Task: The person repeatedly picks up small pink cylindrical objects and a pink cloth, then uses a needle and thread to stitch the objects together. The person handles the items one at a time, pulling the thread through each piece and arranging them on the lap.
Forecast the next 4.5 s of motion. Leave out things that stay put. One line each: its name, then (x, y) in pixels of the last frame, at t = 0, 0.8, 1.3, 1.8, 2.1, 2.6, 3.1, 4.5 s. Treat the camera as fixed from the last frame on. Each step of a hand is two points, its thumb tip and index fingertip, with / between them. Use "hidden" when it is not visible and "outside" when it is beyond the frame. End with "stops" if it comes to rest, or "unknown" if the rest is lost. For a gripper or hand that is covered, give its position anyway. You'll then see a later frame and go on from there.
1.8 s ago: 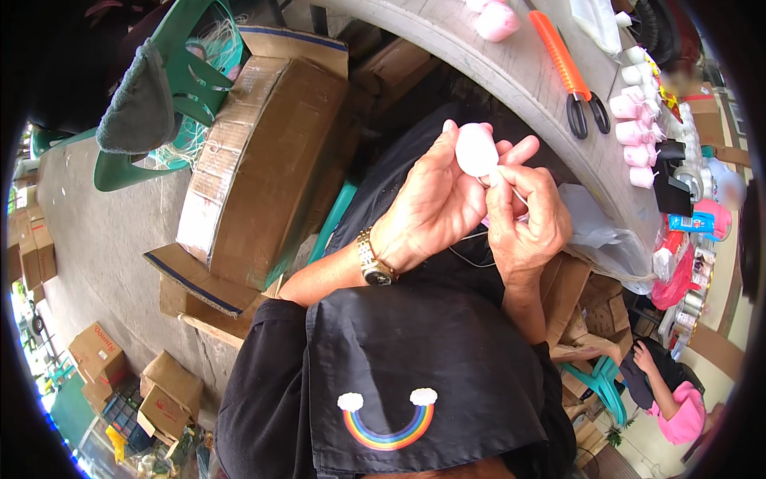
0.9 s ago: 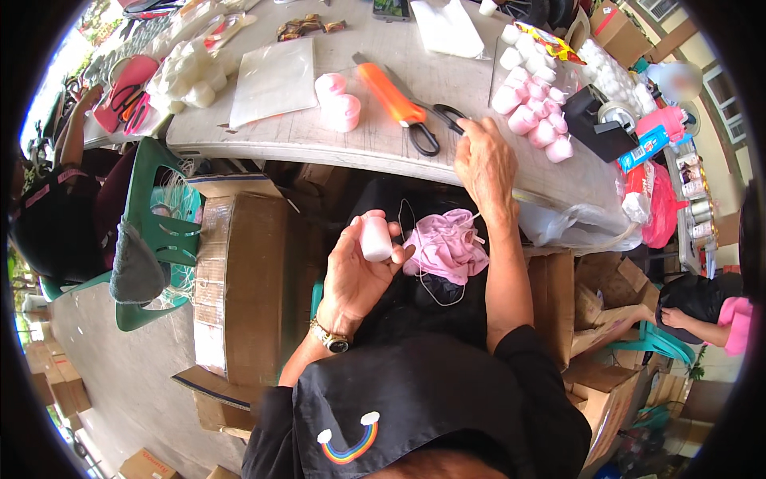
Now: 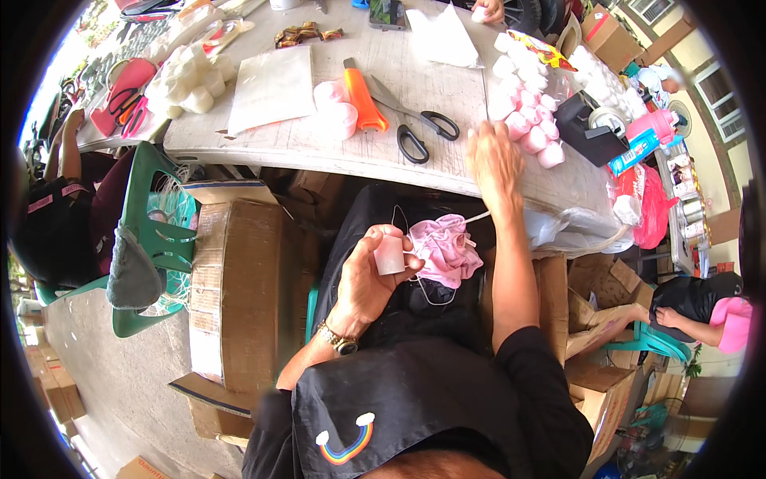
long thin metal needle: (485, 96) (457, 125) (511, 210) (494, 255) (499, 253) (479, 151) (510, 70) (476, 118)
white string: (475, 218) (438, 305) (477, 268) (424, 283) (421, 283) (486, 217) (488, 190) (419, 308)
small pink candle: (389, 254) (407, 249) (418, 247) (373, 254) (384, 260) (376, 252) (359, 260) (366, 249)
left hand: (376, 230)/(398, 233) (466, 184)/(471, 202) (445, 252)/(445, 239) (404, 270)/(359, 186) (407, 273)/(390, 202) (398, 255)/(395, 217) (378, 259)/(375, 242) (398, 242)/(392, 238)
right hand: (471, 135)/(483, 130) (466, 212)/(469, 196) (498, 200)/(483, 209) (522, 250)/(488, 244) (477, 239)/(458, 249) (499, 85)/(491, 112) (497, 61)/(496, 72) (396, 215)/(385, 202)

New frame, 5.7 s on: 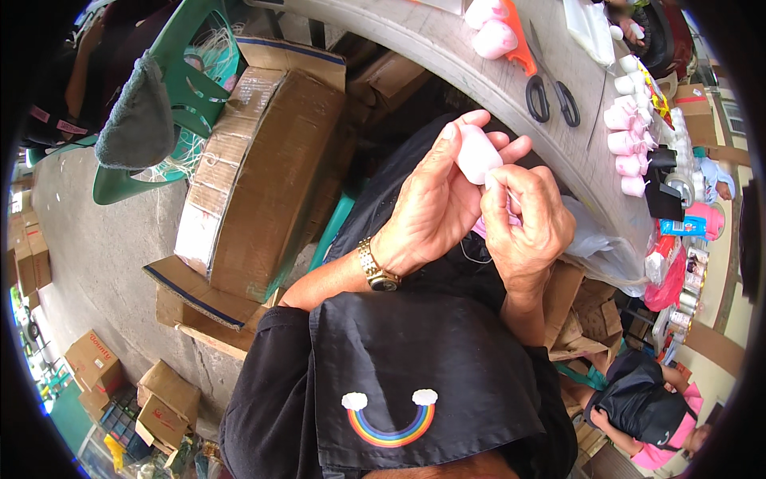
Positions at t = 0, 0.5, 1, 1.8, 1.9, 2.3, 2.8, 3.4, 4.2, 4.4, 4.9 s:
pink cloth: (485, 222) (485, 222) (485, 222) (485, 222) (485, 222) (485, 222) (485, 222) (517, 225) (432, 180) (464, 180) (493, 158)
white string: (475, 259) (488, 261) (504, 267) (480, 253) (464, 244) (477, 298) (483, 328) (492, 280) stops
small pink candle: (478, 154) (473, 147) (481, 158) (460, 187) (459, 191) (471, 214) (439, 278) (464, 259) stops
small pink candle: hidden hidden hidden hidden hidden hidden hidden hidden (538, 267) (564, 257) (569, 235)
left hand: (446, 122)/(486, 115) (479, 153)/(477, 100) (507, 177)/(481, 102) (488, 217)/(472, 113) (492, 227)/(484, 119) (493, 245)/(521, 156) (437, 286)/(470, 281) (484, 212)/(486, 205) (404, 141)/(412, 128) (399, 129)/(403, 115) (324, 162)/(326, 127)
right hand: (493, 175)/(499, 170) (511, 180)/(517, 170) (517, 197)/(522, 182) (499, 190)/(498, 180) (494, 204)/(499, 191) (521, 219)/(524, 214) (591, 394)/(584, 396) (519, 276)/(523, 276) (549, 263)/(536, 274) (577, 254)/(565, 256) (585, 238)/(572, 226)

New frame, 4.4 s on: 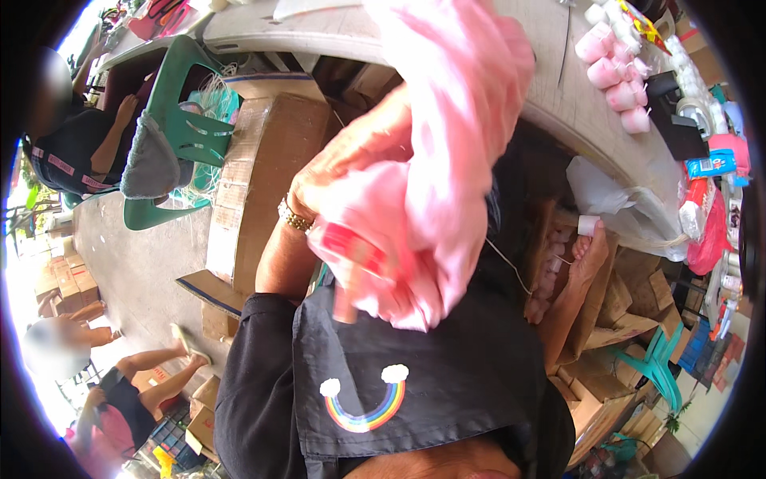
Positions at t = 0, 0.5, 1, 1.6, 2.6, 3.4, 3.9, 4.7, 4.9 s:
pink cloth: (437, 156) (461, 126) (423, 109) (408, 188) (290, 171) (372, 192) (396, 187) (411, 161) (421, 159)
white string: (509, 263) (509, 263) (509, 263) (509, 263) (509, 263) (526, 177) (499, 249) stops
small pink candle: (589, 225) (573, 194) (543, 174) (504, 173) (268, 139) (423, 162) (453, 183) hidden hidden
small pink candle: hidden hidden hidden hidden (467, 165) (535, 32) stops
left hand: (364, 122)/(374, 110) (299, 166)/(302, 137) (444, 178)/(438, 134) (441, 215)/(436, 163) (316, 215)/(316, 183) (376, 200)/(378, 174) (390, 201)/(392, 174) (420, 176)/(433, 132) (431, 179)/(443, 136)
right hand: (602, 220)/(590, 224) (591, 193)/(575, 183) (564, 172)/(542, 160) (518, 163)/(502, 161) (465, 180)/(479, 146) (535, 26)/(544, 39) (495, 174)/(495, 101) (398, 175)/(448, 122) (448, 156)/(462, 129)

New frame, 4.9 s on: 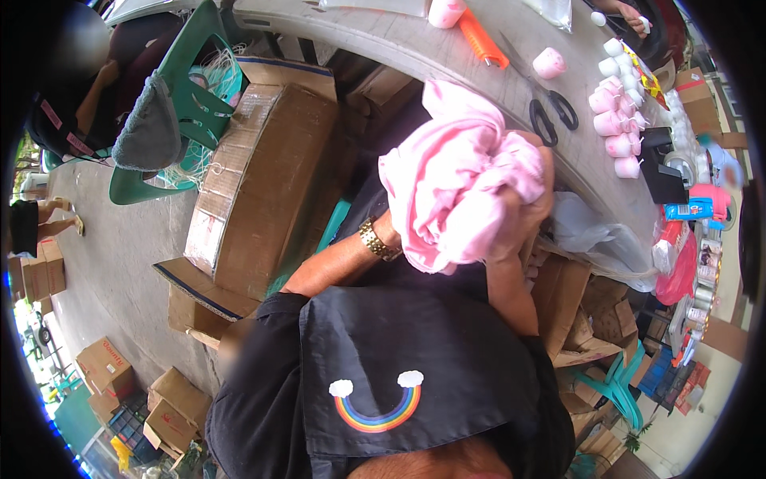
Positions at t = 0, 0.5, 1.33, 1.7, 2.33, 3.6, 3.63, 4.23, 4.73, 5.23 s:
pink cloth: (455, 180) (445, 179) (417, 162) (399, 149) (423, 192) (396, 161) stops
small pink candle: hidden hidden hidden (431, 150) (477, 181) (521, 199) (524, 195) (460, 165) (460, 169) (476, 174)
left hand: (449, 197)/(462, 158) (471, 206)/(475, 160) (422, 171)/(427, 128) (449, 171)/(428, 108) (419, 174)/(437, 150) (572, 132)/(592, 103) (565, 153)/(579, 116) (493, 178)/(491, 152) (496, 183)/(494, 164) (514, 177)/(504, 173)
right hand: (480, 181)/(495, 158) (425, 202)/(489, 136) (500, 203)/(515, 165) (450, 208)/(463, 177) (463, 189)/(487, 163) (494, 211)/(527, 185) (496, 206)/(528, 182) (467, 185)/(506, 120) (505, 177)/(508, 174) (519, 189)/(522, 185)

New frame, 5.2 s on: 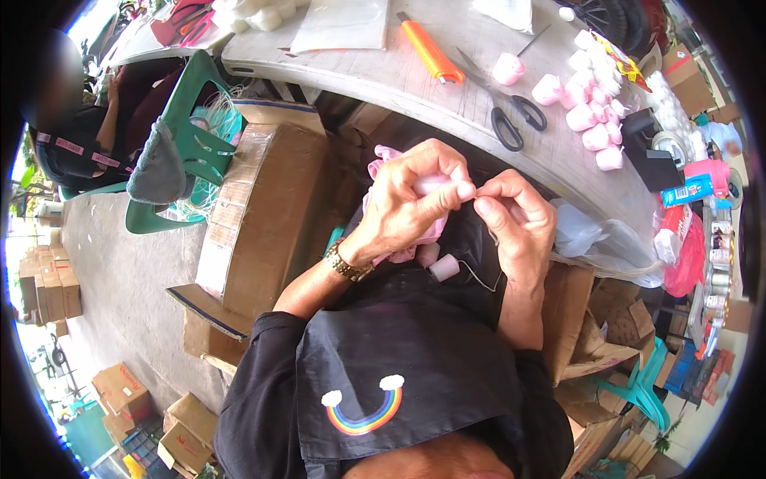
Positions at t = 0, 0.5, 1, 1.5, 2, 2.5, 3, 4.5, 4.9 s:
white string: (481, 279) (466, 269) (464, 270) (476, 274) (476, 274) (475, 275) (544, 281) (450, 249) (478, 209)
small pink candle: (432, 187) (428, 172) (414, 168) (410, 165) (412, 167) (433, 191) (427, 253) stops
small pink candle: (507, 68) (507, 68) (507, 68) (507, 68) (507, 68) (507, 68) (507, 68) (488, 154) (482, 156)
left hand: (468, 185)/(461, 182) (385, 138)/(409, 139) (375, 148)/(392, 137) (381, 149)/(385, 124) (403, 159)/(381, 112) (456, 200)/(408, 117) (420, 247)/(443, 217) (450, 155)/(471, 124) (454, 164)/(457, 123)
right hand: (478, 196)/(481, 191) (433, 185)/(432, 175) (434, 185)/(431, 177) (434, 194)/(441, 178) (441, 192)/(443, 182) (445, 182)/(439, 169) (715, 324)/(708, 338) (498, 172)/(502, 163) (498, 176)/(500, 159)

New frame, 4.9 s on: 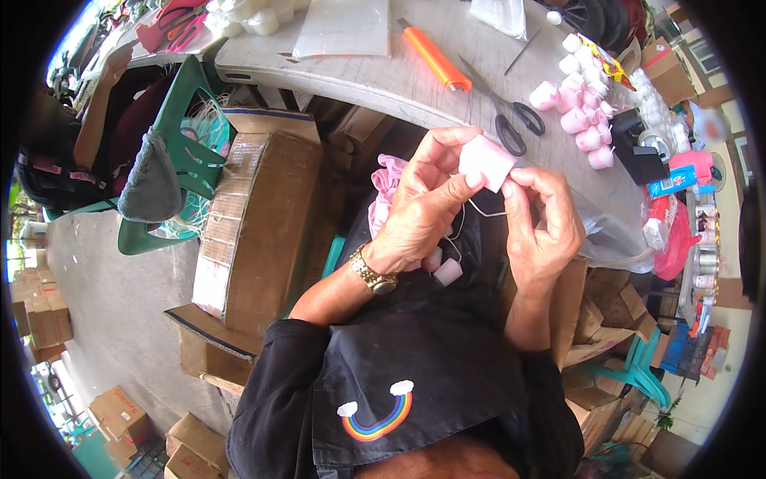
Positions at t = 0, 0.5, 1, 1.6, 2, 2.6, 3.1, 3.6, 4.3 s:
pink cloth: (387, 189) (387, 189) (387, 189) (387, 189) (387, 189) (387, 189) (387, 189) (387, 189) (417, 187)
white string: (481, 212) (496, 243) (480, 237) (472, 227) (458, 255) (440, 291) (442, 269) (417, 293) (366, 263)
small pink candle: (487, 162) (475, 164) (475, 162) (454, 184) (435, 242) (435, 242) (435, 242) hidden hidden
left hand: (474, 173)/(472, 133) (487, 184)/(474, 134) (484, 185)/(460, 125) (454, 178)/(469, 156) (515, 319)/(531, 316) (433, 179)/(453, 187) (454, 184)/(478, 210) (460, 210)/(475, 228) (360, 171)/(384, 173)
right hand: (512, 183)/(516, 167) (512, 195)/(518, 188) (500, 195)/(508, 168) (475, 196)/(492, 187) (573, 227)/(571, 225) (513, 261)/(515, 258) (504, 278)/(505, 277) (567, 245)/(563, 231) (498, 178)/(473, 165)

